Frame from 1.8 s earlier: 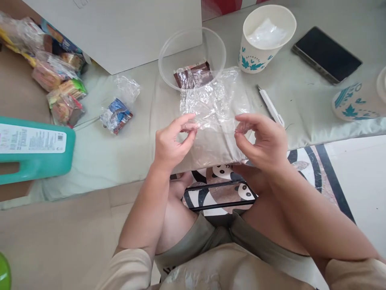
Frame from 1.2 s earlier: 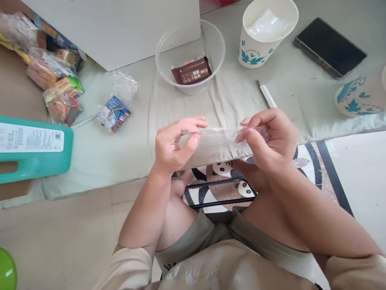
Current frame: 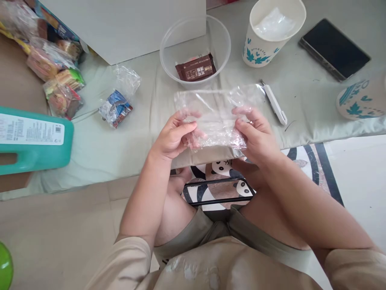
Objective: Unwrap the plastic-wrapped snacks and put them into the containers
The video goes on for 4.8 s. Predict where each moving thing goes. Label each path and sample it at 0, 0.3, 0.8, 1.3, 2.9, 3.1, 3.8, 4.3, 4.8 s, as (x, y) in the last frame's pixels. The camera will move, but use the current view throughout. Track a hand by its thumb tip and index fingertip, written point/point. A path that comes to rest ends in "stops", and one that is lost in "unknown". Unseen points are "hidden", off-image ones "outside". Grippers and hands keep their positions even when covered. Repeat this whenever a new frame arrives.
clear plastic wrap sheet: (217, 118) (218, 132) (219, 121) (220, 117) (211, 108) outside (293, 0) (280, 24) (280, 24)
left hand: (202, 126)/(200, 120) (193, 107)/(199, 128) (201, 120)/(192, 102) (210, 115)/(215, 103) (211, 97)/(198, 102) outside (272, 29)/(276, 37) outside/(288, 10) (170, 105)/(159, 125)
right hand: (230, 121)/(231, 117) (248, 108)/(236, 130) (228, 124)/(227, 117) (219, 130)/(213, 127) (251, 93)/(248, 99) (267, 84)/(261, 95) (319, 47)/(293, 67) (317, 47)/(291, 67) (266, 63)/(259, 90)

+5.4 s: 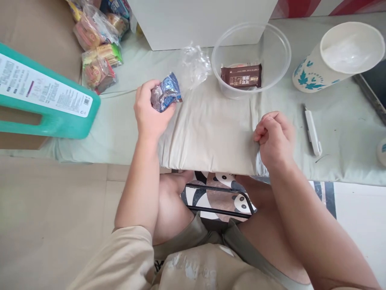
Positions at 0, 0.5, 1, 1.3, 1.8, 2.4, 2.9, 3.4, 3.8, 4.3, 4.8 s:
clear plastic wrap sheet: (184, 77) (246, 129) (257, 128) (252, 127) (234, 114) (246, 115) (247, 115) (243, 113) (228, 104) (201, 92) (250, 129)
blue and brown snack packets: (166, 93) (248, 129) (257, 128) (253, 127) (236, 117) (245, 117) (245, 116) (240, 115) (229, 106) (203, 99) (246, 129)
white utility knife: (312, 130) (312, 130) (312, 130) (312, 130) (306, 120) (252, 133) (256, 128) (250, 130) (245, 132) (260, 132) (282, 118)
left hand: (175, 106)/(159, 85) (248, 140)/(252, 109) (258, 144)/(260, 107) (251, 138)/(246, 103) (229, 110)/(228, 96) (243, 115)/(240, 98) (249, 115)/(242, 103) (242, 110)/(236, 104) (220, 96)/(215, 96) (188, 82)/(199, 83) (244, 125)/(247, 117)
right hand: (262, 116)/(261, 127) (244, 138)/(240, 115) (275, 138)/(244, 110) (291, 131)/(256, 104) (303, 132)/(308, 124) (254, 130)/(243, 134) (257, 128)/(246, 133) (251, 130)/(243, 143) (246, 135)/(240, 144) (255, 136)/(249, 138) (288, 127)/(287, 114)

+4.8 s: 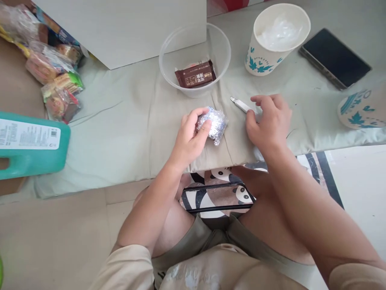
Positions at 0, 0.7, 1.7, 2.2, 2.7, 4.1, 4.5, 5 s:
clear plastic wrap sheet: (213, 125) (226, 130) (208, 126) (202, 126) (205, 125) (185, 127) (196, 131) (189, 138)
blue and brown snack packets: (212, 125) (213, 129) (206, 124) (205, 126) stops
left hand: (206, 123)/(209, 114) (211, 137)/(209, 120) unknown
right hand: (251, 114)/(248, 103) (237, 127)/(233, 130) (234, 133)/(234, 121) (258, 98)/(250, 96) (251, 107)/(243, 100) (218, 157)/(220, 147) (200, 160)/(196, 163) (206, 147)/(201, 145)

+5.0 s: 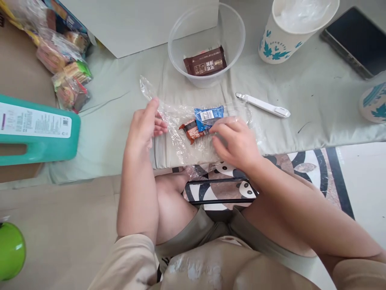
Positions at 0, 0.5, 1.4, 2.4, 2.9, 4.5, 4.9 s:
clear plastic wrap sheet: (196, 129) (193, 133) (191, 119) (199, 120) (202, 124) (219, 96) (216, 81)
blue and brown snack packets: (203, 122) (203, 124) (244, 105) (206, 58) stops
left hand: (155, 94)/(160, 115) (179, 125)/(179, 129) (168, 107)/(163, 120) (171, 116)/(171, 119) (179, 111)/(171, 85) (174, 96)/(173, 105) (135, 80)/(156, 114)
right hand: (214, 137)/(208, 136) (208, 131)/(200, 108) (241, 107)/(251, 74) (197, 43)/(191, 18) (246, 106)/(252, 87) (262, 89)/(262, 92) (286, 75)/(296, 63)

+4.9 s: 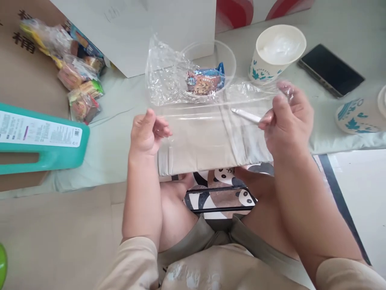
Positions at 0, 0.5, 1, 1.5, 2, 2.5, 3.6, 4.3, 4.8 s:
clear plastic wrap sheet: (214, 101) (213, 95) (204, 114) (218, 117) (226, 117) (209, 136) (206, 129) (205, 132) (203, 130)
left hand: (149, 100)/(163, 127) (146, 100)/(160, 122) (148, 101)/(173, 111) (135, 105)/(165, 123) (163, 112)/(166, 107) (168, 101)/(172, 111) (172, 103)/(175, 118) (163, 98)/(169, 119) (155, 103)/(163, 120)
right hand: (269, 96)/(276, 88) (278, 101)/(275, 102) (256, 126)/(249, 122) (288, 114)/(299, 98) (289, 117)/(295, 102) (252, 119)/(258, 102) (247, 119)/(243, 117) (249, 115)/(241, 134) (253, 130)/(250, 134)

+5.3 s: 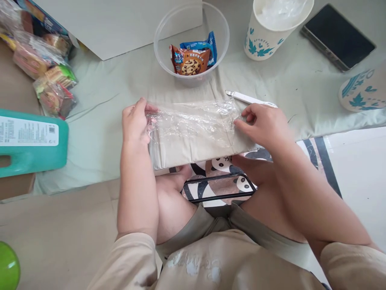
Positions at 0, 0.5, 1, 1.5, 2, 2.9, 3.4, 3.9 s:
clear plastic wrap sheet: (193, 121) (196, 113) (194, 109) (192, 117) (176, 118) (202, 105) (207, 112) (204, 112)
left hand: (147, 96)/(153, 110) (142, 90)/(148, 108) (141, 83)/(146, 108) (145, 99)/(148, 114) (158, 85)/(153, 85) (226, 120)/(223, 129) (228, 118)/(222, 131) (226, 120)/(221, 127)
right hand: (237, 122)/(242, 120) (243, 106)/(250, 107) (249, 98)/(255, 99) (240, 117)/(240, 115) (238, 119)/(239, 124) (221, 121)/(229, 116) (229, 111)/(231, 125) (217, 125)/(228, 132)

